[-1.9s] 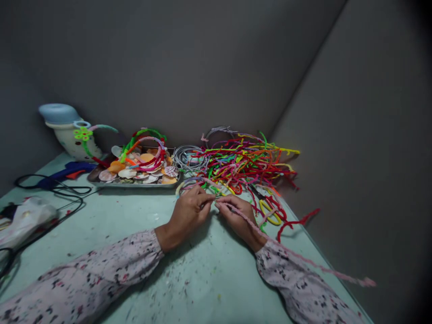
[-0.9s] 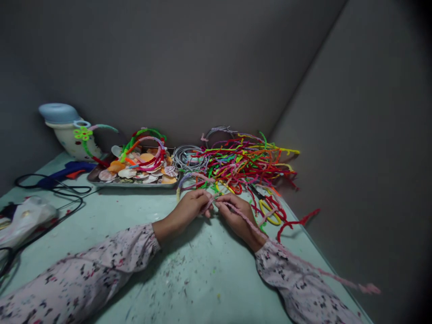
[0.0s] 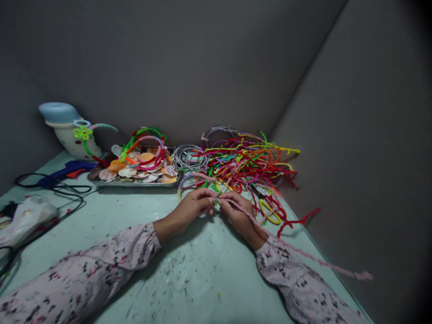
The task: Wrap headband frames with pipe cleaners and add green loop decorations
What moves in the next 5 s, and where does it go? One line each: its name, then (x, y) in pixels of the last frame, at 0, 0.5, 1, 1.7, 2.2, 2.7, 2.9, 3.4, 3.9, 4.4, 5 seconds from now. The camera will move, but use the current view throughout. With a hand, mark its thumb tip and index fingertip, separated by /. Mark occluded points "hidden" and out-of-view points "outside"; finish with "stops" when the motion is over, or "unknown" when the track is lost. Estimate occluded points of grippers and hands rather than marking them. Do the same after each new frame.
long pink pipe cleaner: (285, 244) (285, 251) (291, 250) (287, 250) (255, 262) (250, 264) (249, 264) (249, 265) (249, 265) (240, 267) (243, 267)
left hand: (217, 199)/(218, 199) (218, 199)/(217, 200) (218, 203)/(217, 204) (217, 203)/(218, 204) (216, 204)/(217, 206) (216, 203)/(215, 206) stops

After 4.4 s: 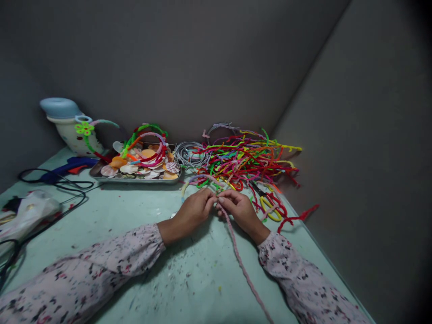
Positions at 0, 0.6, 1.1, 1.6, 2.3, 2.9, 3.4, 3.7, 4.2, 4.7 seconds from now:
long pink pipe cleaner: (241, 263) (244, 263) (240, 263) (236, 262) (232, 262) (203, 257) (259, 156) (196, 155) (212, 157) (202, 159)

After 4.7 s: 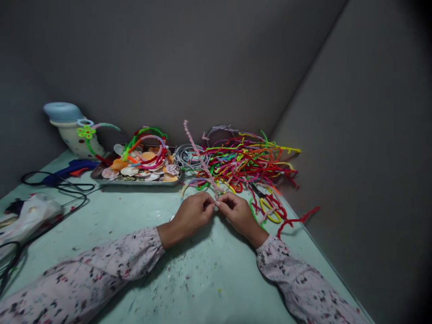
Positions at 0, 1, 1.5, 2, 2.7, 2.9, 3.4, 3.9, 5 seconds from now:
long pink pipe cleaner: (202, 161) (210, 172) stops

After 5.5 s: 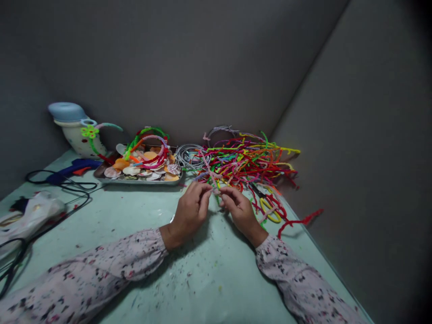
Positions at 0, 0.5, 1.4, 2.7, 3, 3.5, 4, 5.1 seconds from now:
pastel rainbow headband: (204, 176) (209, 182) (209, 199) (212, 211) (211, 209) (211, 212) (209, 213) (203, 203)
long pink pipe cleaner: (210, 171) (209, 177) (239, 191) (279, 192) (261, 174) (249, 181) (255, 199) (260, 225)
left hand: (209, 192)/(213, 191) (218, 210)/(225, 206) (209, 228)/(215, 227) (213, 228)/(219, 223) (214, 227)/(216, 217) (214, 230)/(217, 230) (214, 232)/(219, 231) (212, 233)/(216, 234)
right hand: (223, 197)/(219, 191) (220, 196)/(217, 188) (233, 226)/(230, 212) (226, 231)/(226, 227) (226, 230)/(222, 225) (224, 233)/(224, 231) (224, 234)/(221, 230) (218, 233)/(222, 234)

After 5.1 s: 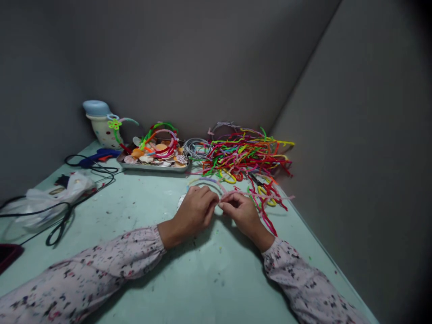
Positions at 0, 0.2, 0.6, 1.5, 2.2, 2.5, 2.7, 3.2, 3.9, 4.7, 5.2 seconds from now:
long pink pipe cleaner: (254, 197) (249, 189) (251, 192) (255, 195) (257, 196) (252, 193) (254, 193) (254, 195) (249, 201) (250, 207) (251, 209)
right hand: (220, 204)/(222, 205) (220, 203)/(221, 201) (221, 200)/(220, 201) (222, 200)/(219, 204) (221, 200)/(221, 207) (221, 200)/(221, 206) (221, 201)/(219, 198) (223, 204)/(216, 199) (225, 204)/(216, 198) stops

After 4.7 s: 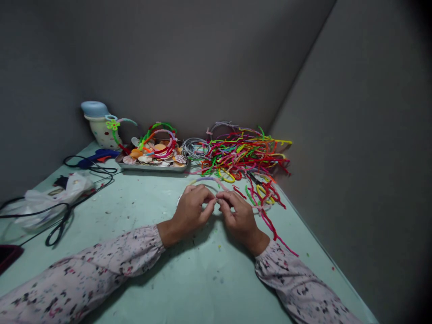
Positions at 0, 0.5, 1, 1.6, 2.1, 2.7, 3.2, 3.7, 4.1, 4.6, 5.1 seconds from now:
pastel rainbow headband: (206, 178) (206, 175) (206, 176) (205, 176) (203, 174) (195, 168) (198, 171) stops
long pink pipe cleaner: (247, 205) (249, 207) (250, 208) (249, 208) (245, 204) (232, 188) (238, 196) (256, 197) (251, 193) (254, 191) (251, 199)
left hand: (214, 199)/(213, 203) (214, 199)/(212, 202) (214, 200)/(213, 203) (214, 199)/(213, 202) (207, 187)/(207, 189) (198, 178)/(202, 178) (207, 187)/(209, 186) (207, 193)/(209, 193) (207, 194)/(209, 195) (208, 195)/(210, 197) (206, 190)/(208, 191)
right hand: (223, 202)/(216, 198) (222, 201)/(218, 195) (221, 202)/(217, 200) (219, 200)/(216, 200) (215, 190)/(213, 187) (210, 194)/(205, 189) (211, 191)/(209, 187) (213, 193)/(211, 195) (213, 193)/(214, 199) (213, 194)/(217, 201) (214, 199)/(209, 192)

